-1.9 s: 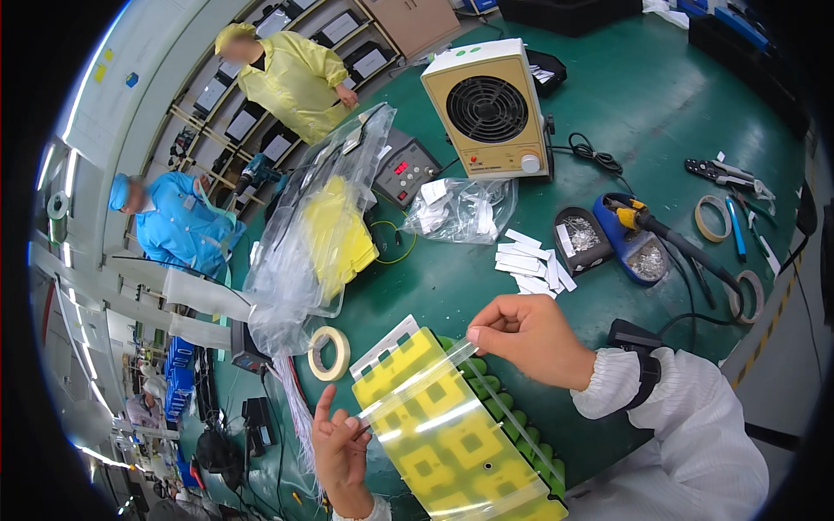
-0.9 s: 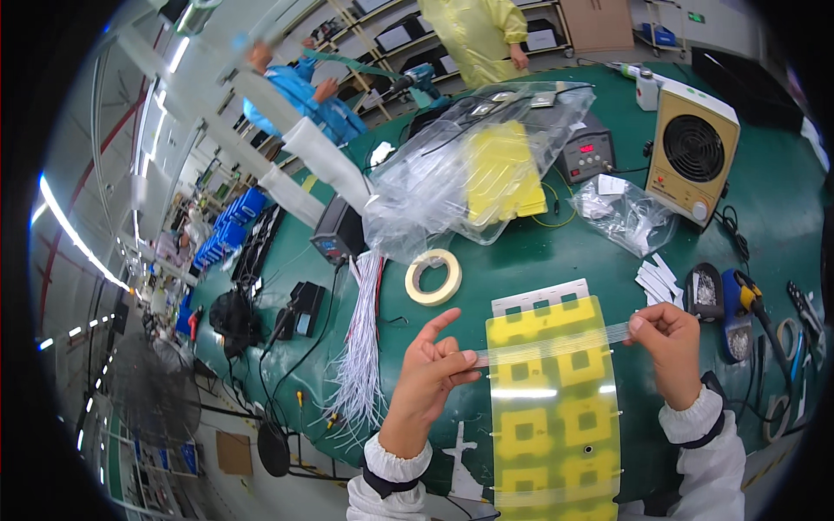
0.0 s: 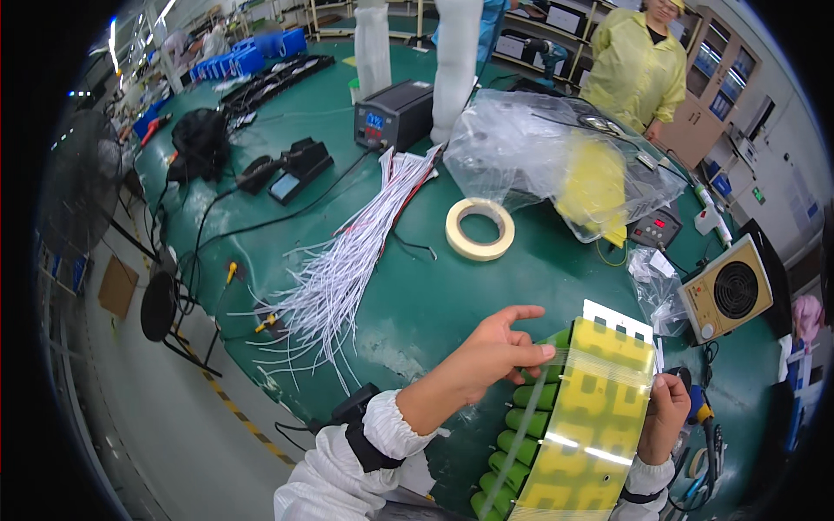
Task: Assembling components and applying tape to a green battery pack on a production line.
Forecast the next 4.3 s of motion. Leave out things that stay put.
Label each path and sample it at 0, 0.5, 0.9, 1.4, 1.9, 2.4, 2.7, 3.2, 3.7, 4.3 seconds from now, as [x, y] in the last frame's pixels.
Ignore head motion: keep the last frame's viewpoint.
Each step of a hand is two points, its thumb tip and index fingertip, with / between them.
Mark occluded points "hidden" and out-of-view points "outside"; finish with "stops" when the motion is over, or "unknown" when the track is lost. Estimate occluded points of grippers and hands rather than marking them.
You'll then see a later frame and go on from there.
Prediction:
left hand: [551, 350]/[537, 318] [560, 353]/[549, 323] [567, 353]/[555, 326] [570, 359]/[554, 323] [518, 341]/[508, 312] [525, 336]/[518, 315] [524, 343]/[519, 322] [519, 344]/[517, 326] [517, 344]/[520, 327] [537, 332]/[532, 310]
right hand: [660, 379]/[656, 381] [664, 379]/[657, 382] [665, 378]/[659, 382] [669, 385]/[664, 385] [632, 381]/[626, 379] [629, 372]/[610, 375] [624, 371]/[603, 374] [618, 370]/[588, 366] [606, 368]/[603, 366] [611, 369]/[605, 369]

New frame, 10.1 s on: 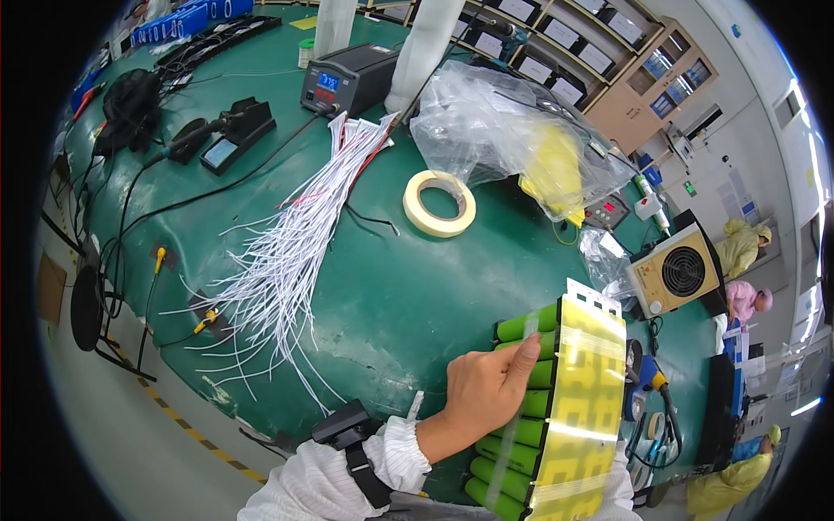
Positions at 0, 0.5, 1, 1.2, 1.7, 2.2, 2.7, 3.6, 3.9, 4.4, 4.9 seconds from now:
left hand: [534, 343]/[534, 349] [527, 373]/[535, 320] [565, 408]/[548, 338] [575, 404]/[569, 340] [583, 376]/[608, 320] [560, 418]/[574, 339] [579, 425]/[597, 354] [544, 420]/[560, 348] [549, 419]/[560, 346] [606, 421]/[599, 373] outside

